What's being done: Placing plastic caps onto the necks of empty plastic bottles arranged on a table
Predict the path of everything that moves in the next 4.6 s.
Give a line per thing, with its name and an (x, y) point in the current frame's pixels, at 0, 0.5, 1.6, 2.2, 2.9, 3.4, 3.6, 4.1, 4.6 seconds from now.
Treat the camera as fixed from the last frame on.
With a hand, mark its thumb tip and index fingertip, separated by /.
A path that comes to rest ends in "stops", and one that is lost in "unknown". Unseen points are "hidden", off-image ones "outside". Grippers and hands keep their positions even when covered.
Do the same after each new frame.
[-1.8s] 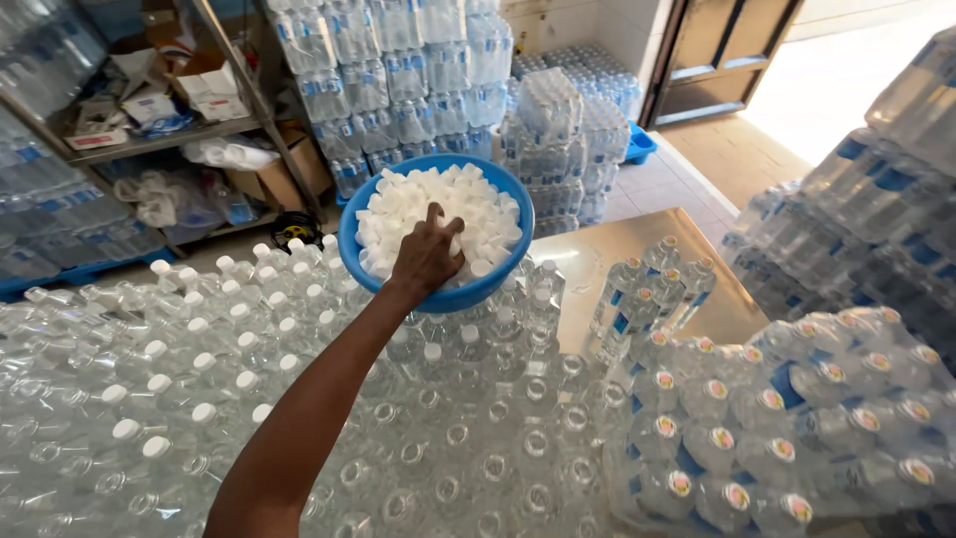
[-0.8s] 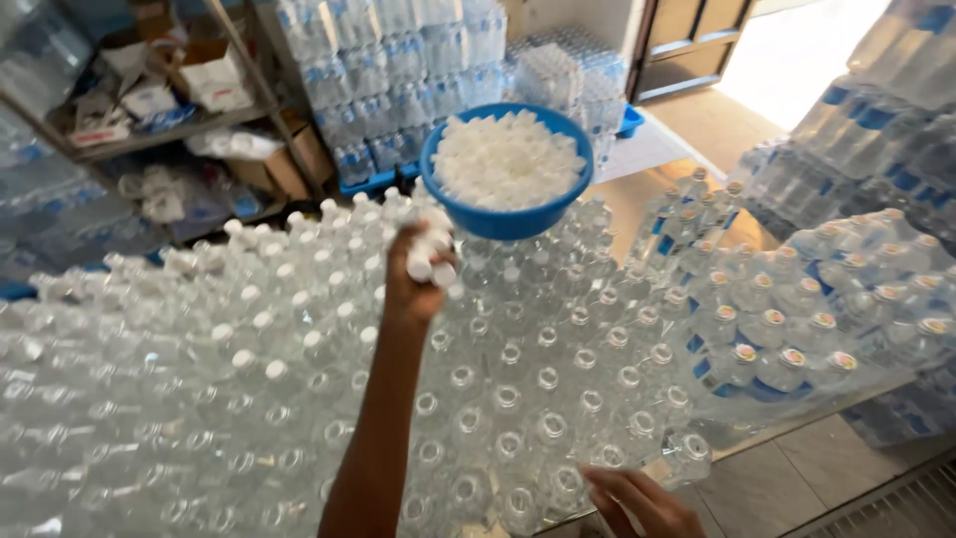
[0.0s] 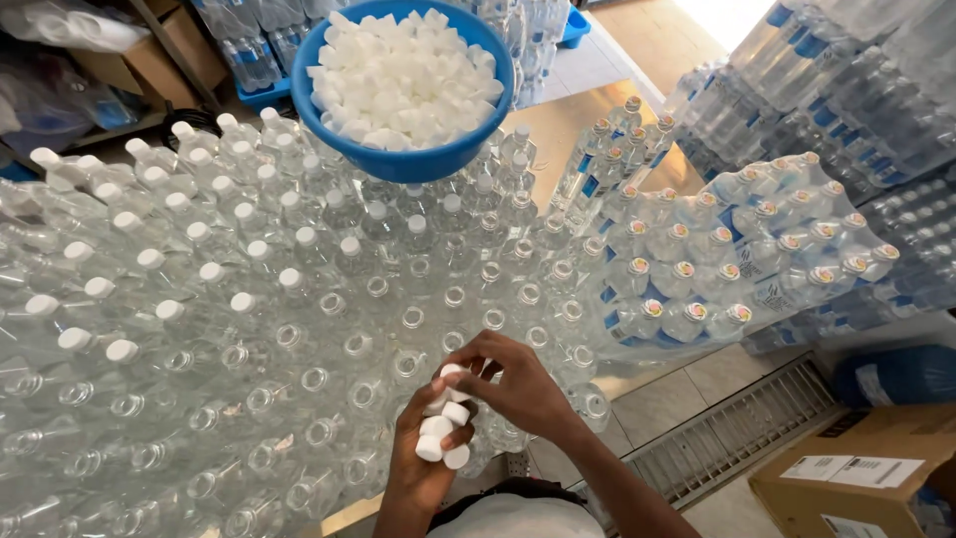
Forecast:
handful of white caps: (444, 427) (454, 394) (401, 407) (430, 379) (416, 381) (419, 399) (430, 394) (463, 384) (484, 392)
white bottle cap: (453, 375) (459, 335) (519, 188) (525, 194) stops
left hand: (441, 382)/(451, 371) (443, 357)/(448, 340) (379, 385)/(379, 371) (411, 352)/(411, 339) (403, 361)/(402, 348) (406, 377)/(405, 366) (418, 375)/(415, 361) (453, 360)/(448, 349) (480, 364)/(474, 353)
right hand: (447, 375)/(446, 366) (458, 337)/(460, 325) (517, 184)/(513, 192) (517, 225)/(519, 217) (534, 244)/(539, 227) (544, 218)/(545, 221) (544, 220)/(541, 221) (512, 314)/(501, 288) (510, 401)/(496, 376)

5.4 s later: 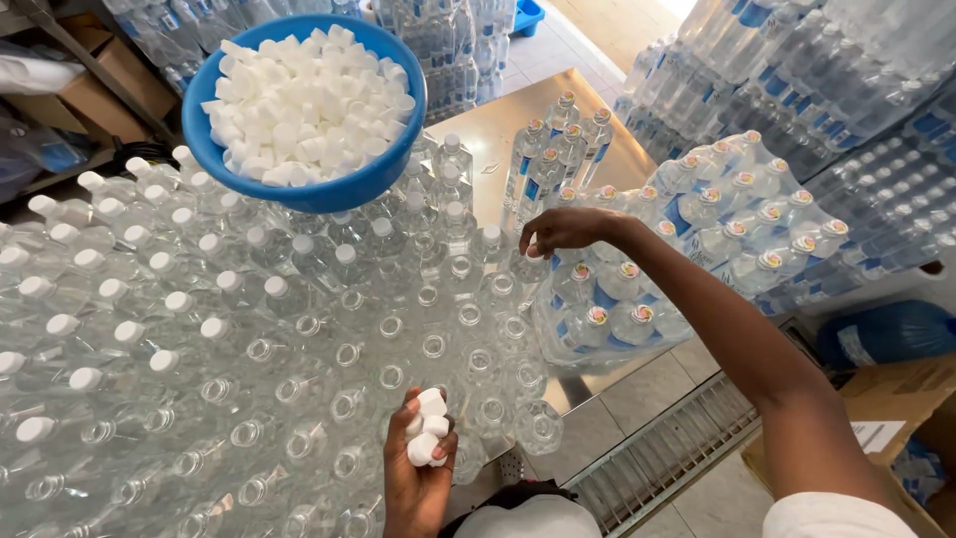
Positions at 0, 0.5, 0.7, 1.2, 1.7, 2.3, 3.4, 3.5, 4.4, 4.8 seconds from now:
handful of white caps: (427, 429) (468, 410) (469, 409) (475, 417) (467, 421) (380, 472) (390, 462) (391, 465) (416, 432) (428, 423)
left hand: (417, 406)/(416, 391) (457, 388)/(454, 377) (456, 383)/(454, 372) (464, 394)/(461, 387) (453, 397)/(453, 384) (359, 458)/(360, 444) (375, 439)/(379, 421) (378, 440)/(384, 424) (399, 414)/(398, 400) (410, 408)/(407, 396)
right hand: (529, 252)/(524, 254) (503, 305)/(496, 301) (488, 433)/(478, 392) (480, 450)/(474, 432) (472, 464)/(453, 433) (402, 236)/(422, 226) (381, 493)/(381, 469) (387, 487)/(378, 467) (451, 250)/(448, 257) (448, 263)/(447, 266)

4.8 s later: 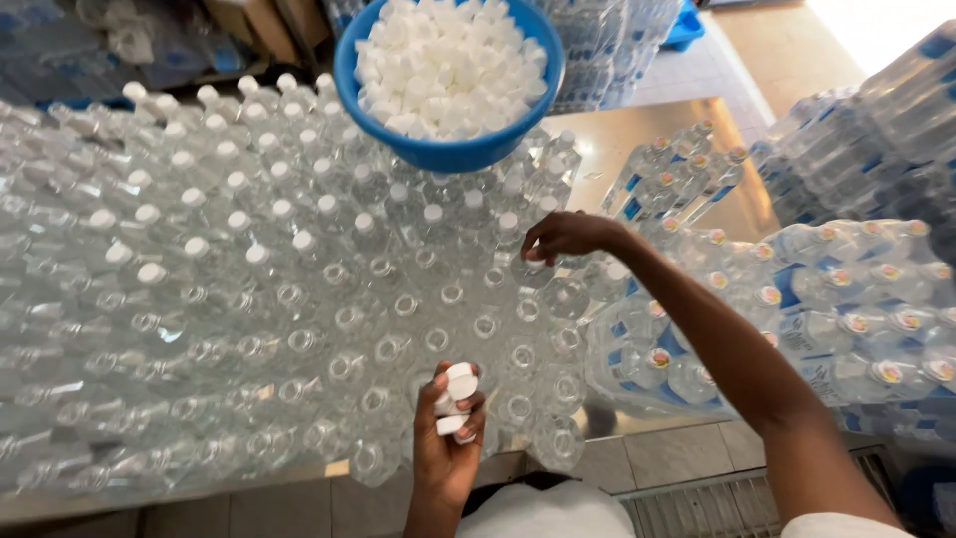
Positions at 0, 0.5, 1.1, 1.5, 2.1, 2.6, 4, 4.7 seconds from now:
handful of white caps: (456, 400) (483, 394) (473, 404) (458, 406) (485, 410) (511, 443) (503, 455) (520, 457)
white bottle cap: hidden hidden (552, 301) (570, 284) stops
white bottle cap: hidden hidden hidden hidden hidden (531, 415) (562, 440) (562, 441)
left hand: (445, 380)/(445, 368) (474, 373)/(473, 362) (467, 381)/(469, 371) (448, 383)/(452, 372) (478, 387)/(479, 376) (516, 410)/(520, 399) (508, 429)/(523, 420) (526, 417)/(553, 428)
right hand: (525, 257)/(523, 259) (510, 367)/(491, 341) (561, 293)/(546, 288) (568, 284)/(566, 282) (567, 284)/(566, 288) (532, 427)/(517, 408) (556, 436)/(549, 430) (552, 422)/(550, 394)

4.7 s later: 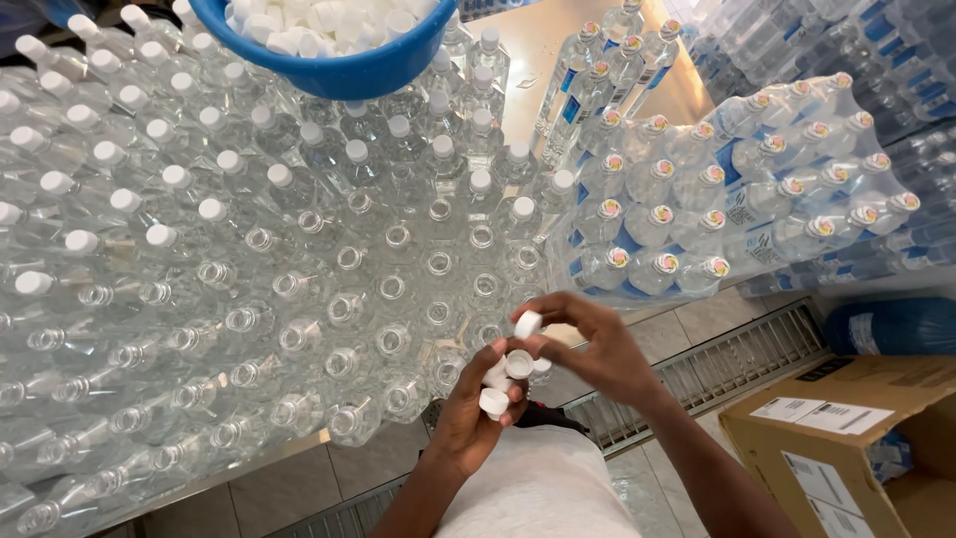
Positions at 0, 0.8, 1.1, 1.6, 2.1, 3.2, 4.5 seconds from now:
handful of white caps: (503, 383) (469, 375) (484, 376) (483, 385) (440, 369) (437, 379) (450, 408)
white bottle cap: (527, 323) (531, 306) stops
white bottle cap: hidden hidden hidden (526, 294) (526, 249) stops
left hand: (502, 343)/(530, 347) (466, 349)/(476, 334) (486, 350)/(497, 337) (482, 341)/(500, 331) (417, 330)/(442, 335) (417, 343)/(431, 339) (439, 364)/(468, 359)
right hand: (528, 342)/(522, 315) (528, 297)/(520, 303) (532, 300)/(524, 289) (517, 317)/(521, 281) (519, 247)/(515, 248) (491, 342)/(471, 321) (489, 311)/(478, 288)

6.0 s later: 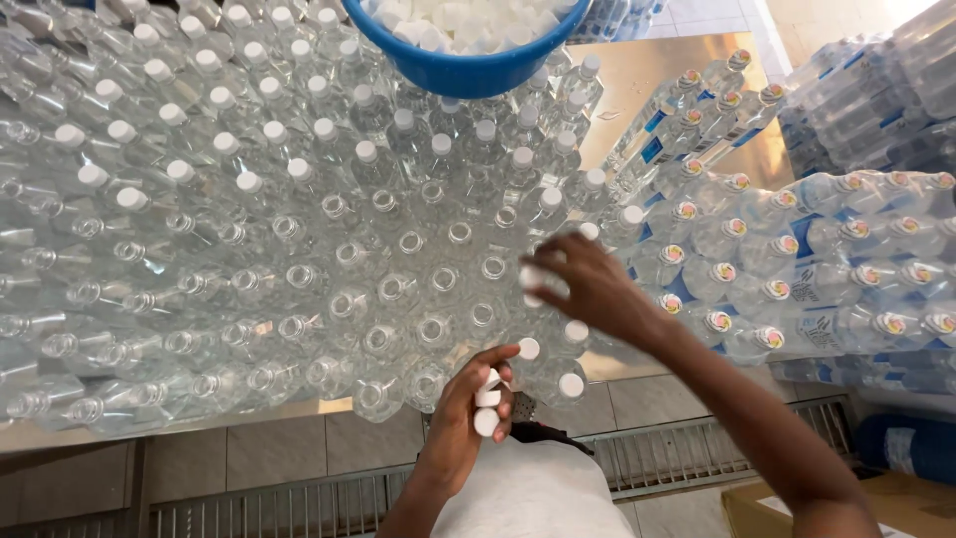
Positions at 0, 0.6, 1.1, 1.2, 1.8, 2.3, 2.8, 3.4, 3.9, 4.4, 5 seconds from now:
handful of white caps: (487, 403) (350, 436) outside outside (425, 459) (371, 450) (425, 423) (420, 402) hidden hidden hidden
white bottle cap: (532, 276) (539, 247) (531, 244) (539, 246) stops
white bottle cap: hidden hidden hidden hidden (455, 399) (482, 375) stops
white bottle cap: hidden hidden hidden hidden hidden (378, 423) (435, 393) (486, 312) stops
white bottle cap: hidden hidden hidden hidden hidden hidden hidden (420, 414) (418, 402) (471, 396) (492, 263)
left hand: (485, 367)/(520, 351) (346, 431)/(373, 417) outside (205, 531)/(208, 528) (418, 431)/(437, 378) (380, 417)/(389, 415) (430, 401)/(431, 361) (428, 396)/(423, 363) (417, 395)/(404, 377) (473, 392)/(452, 309) (419, 204)/(402, 164)
right hand: (531, 297)/(520, 266) (533, 253)/(526, 253) (531, 249)/(524, 236) (525, 264)/(519, 229) (453, 421)/(442, 385) (477, 391)/(470, 366) (468, 377)/(469, 364) (483, 331)/(473, 298) (475, 311)/(471, 310) (475, 412)/(443, 384) (481, 277)/(477, 257)

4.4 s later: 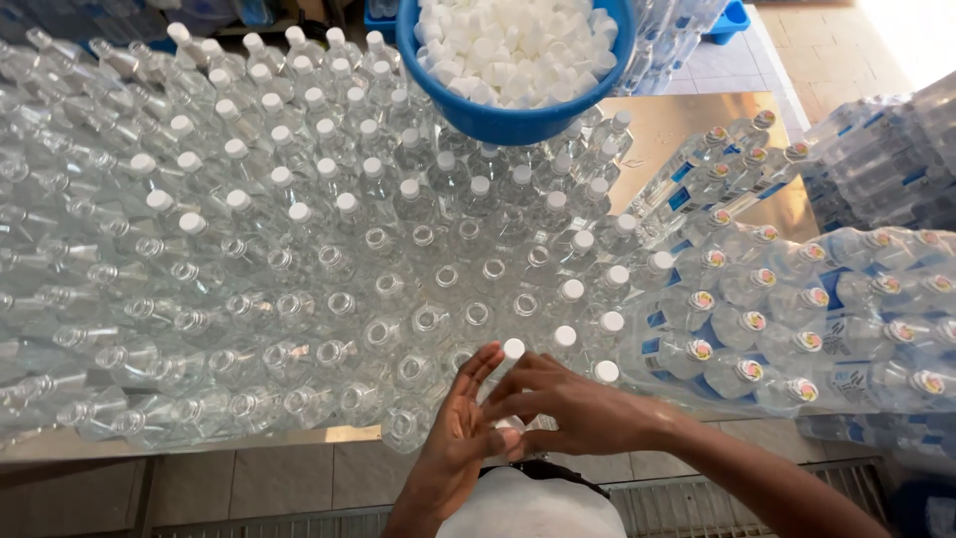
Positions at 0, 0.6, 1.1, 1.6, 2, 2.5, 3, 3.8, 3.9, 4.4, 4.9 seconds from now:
handful of white caps: hidden hidden hidden hidden (477, 38) outside outside (401, 325) (395, 326) (312, 422) (368, 422)
white bottle cap: (508, 435) (522, 303) (517, 308) (520, 313) (522, 312) (523, 308) (519, 306) (526, 303) stops
white bottle cap: hidden hidden hidden hidden hidden hidden hidden (413, 383) (418, 391) (540, 244) (537, 252)
left hand: (511, 432)/(488, 347) (467, 246)/(449, 208) (502, 57)/(467, 7) (497, 43)/(499, 16) (505, 44)/(503, 14) outside outside (396, 310)/(397, 294) (390, 313)/(393, 298) (301, 422)/(307, 384) (358, 420)/(362, 385)
right hand: (512, 452)/(480, 421) (512, 316)/(507, 296) (512, 313)/(511, 313) (512, 316)/(512, 316) (514, 315)/(513, 314) (515, 311)/(514, 310) (514, 313)/(510, 308) (406, 390)/(410, 373) (421, 394)/(417, 375) (532, 245)/(535, 247) (531, 250)/(532, 253)

